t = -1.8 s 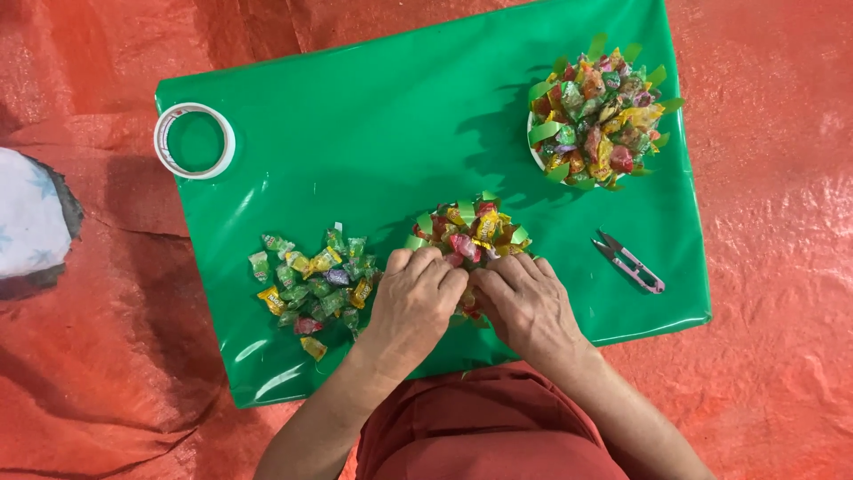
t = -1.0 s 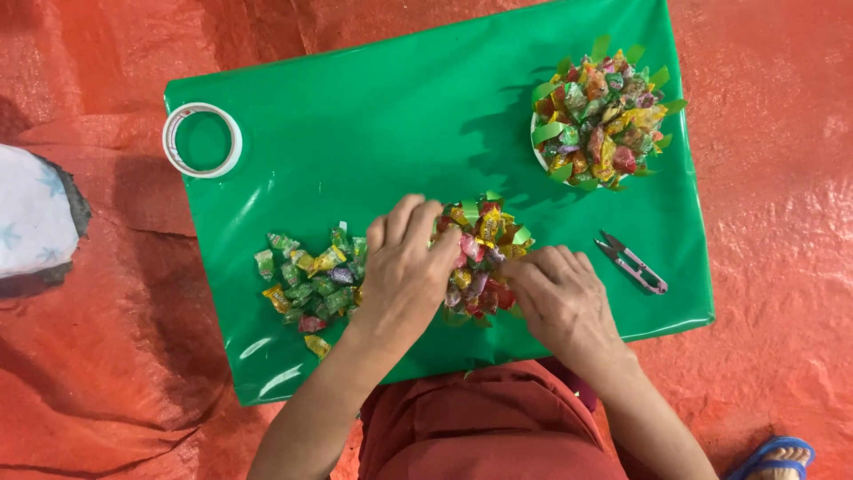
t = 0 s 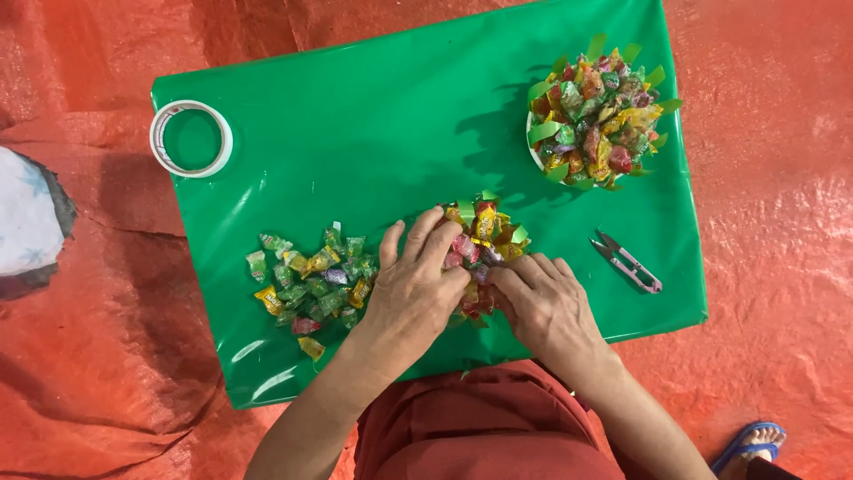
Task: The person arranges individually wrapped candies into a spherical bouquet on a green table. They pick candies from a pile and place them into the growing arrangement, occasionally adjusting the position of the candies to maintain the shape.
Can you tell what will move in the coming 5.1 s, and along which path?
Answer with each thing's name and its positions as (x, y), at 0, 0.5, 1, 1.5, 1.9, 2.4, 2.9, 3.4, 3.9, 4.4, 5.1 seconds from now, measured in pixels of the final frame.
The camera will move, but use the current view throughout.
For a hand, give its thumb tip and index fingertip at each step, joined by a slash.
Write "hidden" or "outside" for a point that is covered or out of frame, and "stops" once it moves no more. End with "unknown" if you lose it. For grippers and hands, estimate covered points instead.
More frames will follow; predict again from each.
left hand: (460, 288)/(452, 286) (461, 293)/(455, 281) (452, 249)/(444, 244) (464, 251)/(445, 245) (460, 256)/(444, 237) (457, 258)/(449, 237) (452, 258)/(448, 243) (450, 260)/(446, 241) (448, 255)/(445, 256) (445, 243)/(446, 243) (434, 242)/(437, 241)
right hand: (491, 286)/(491, 282) (501, 291)/(499, 276) (565, 282)/(559, 267) (560, 279)/(554, 270) (507, 222)/(504, 214) (493, 233)/(492, 201) (493, 233)/(485, 197) (490, 235)/(495, 217) (515, 239)/(523, 232) (519, 257)/(500, 255) (480, 259)/(467, 238)

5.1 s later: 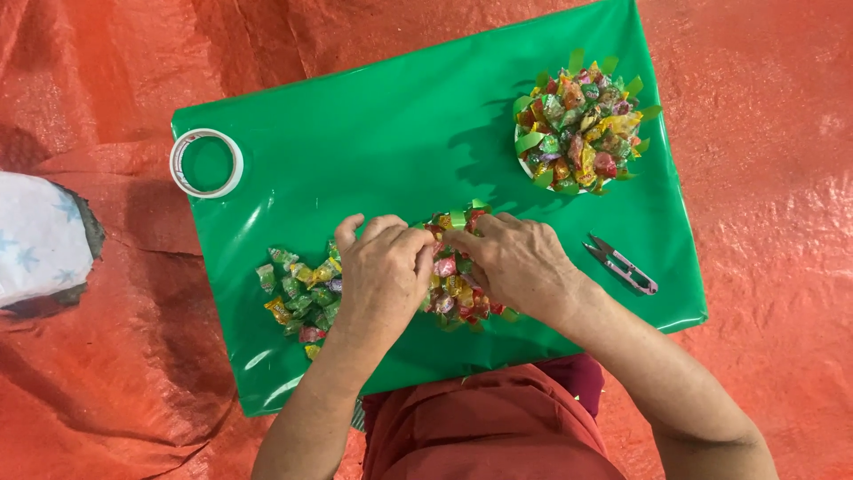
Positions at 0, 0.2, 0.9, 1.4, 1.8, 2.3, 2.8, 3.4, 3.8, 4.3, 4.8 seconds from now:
left hand: (426, 247)/(429, 246) (425, 246)/(428, 245) (442, 246)/(444, 244) (444, 250)/(446, 248) (440, 245)/(436, 234) (491, 284)/(496, 259) (483, 262)/(491, 262) (481, 264)/(486, 261) (486, 267)/(488, 260) (484, 252)/(483, 245) (474, 253)/(471, 246)
right hand: (470, 262)/(458, 243) (470, 260)/(460, 244) (482, 257)/(462, 246) (486, 243)/(465, 240) (525, 242)/(491, 220) (510, 266)/(496, 260) (520, 254)/(513, 251) (527, 252)/(520, 252) (524, 253)/(521, 252) (504, 249)/(508, 251) (497, 252)/(499, 254)

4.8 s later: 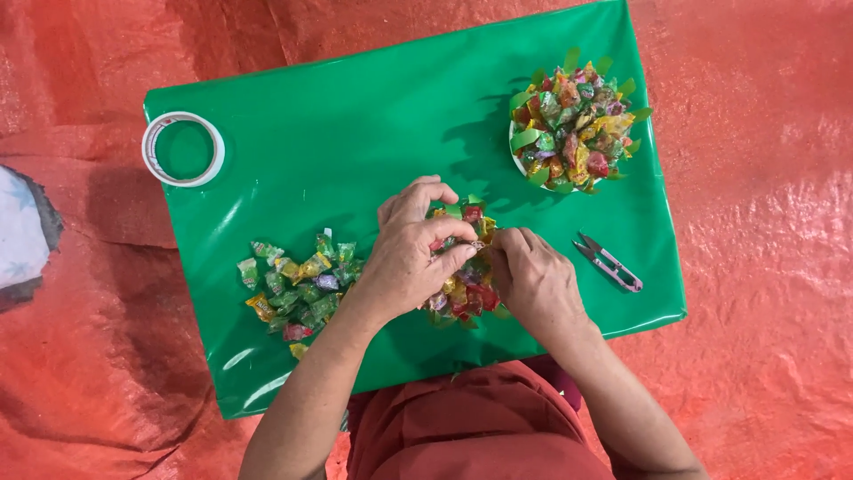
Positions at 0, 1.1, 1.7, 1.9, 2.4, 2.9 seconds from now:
unfinished bouquet of wrapped candies: (456, 265) (459, 266) (443, 269) (437, 270) (439, 269) (444, 263)
left hand: (475, 250)/(472, 243) (500, 267)/(501, 259) (438, 240)/(445, 221) (423, 242)/(430, 227) (439, 243)/(443, 230) (385, 247)/(378, 211)
right hand: (495, 250)/(497, 251) (523, 261)/(515, 248) (499, 247)/(494, 239) (496, 244)/(493, 237) (482, 252)/(483, 246) (548, 252)/(545, 221)

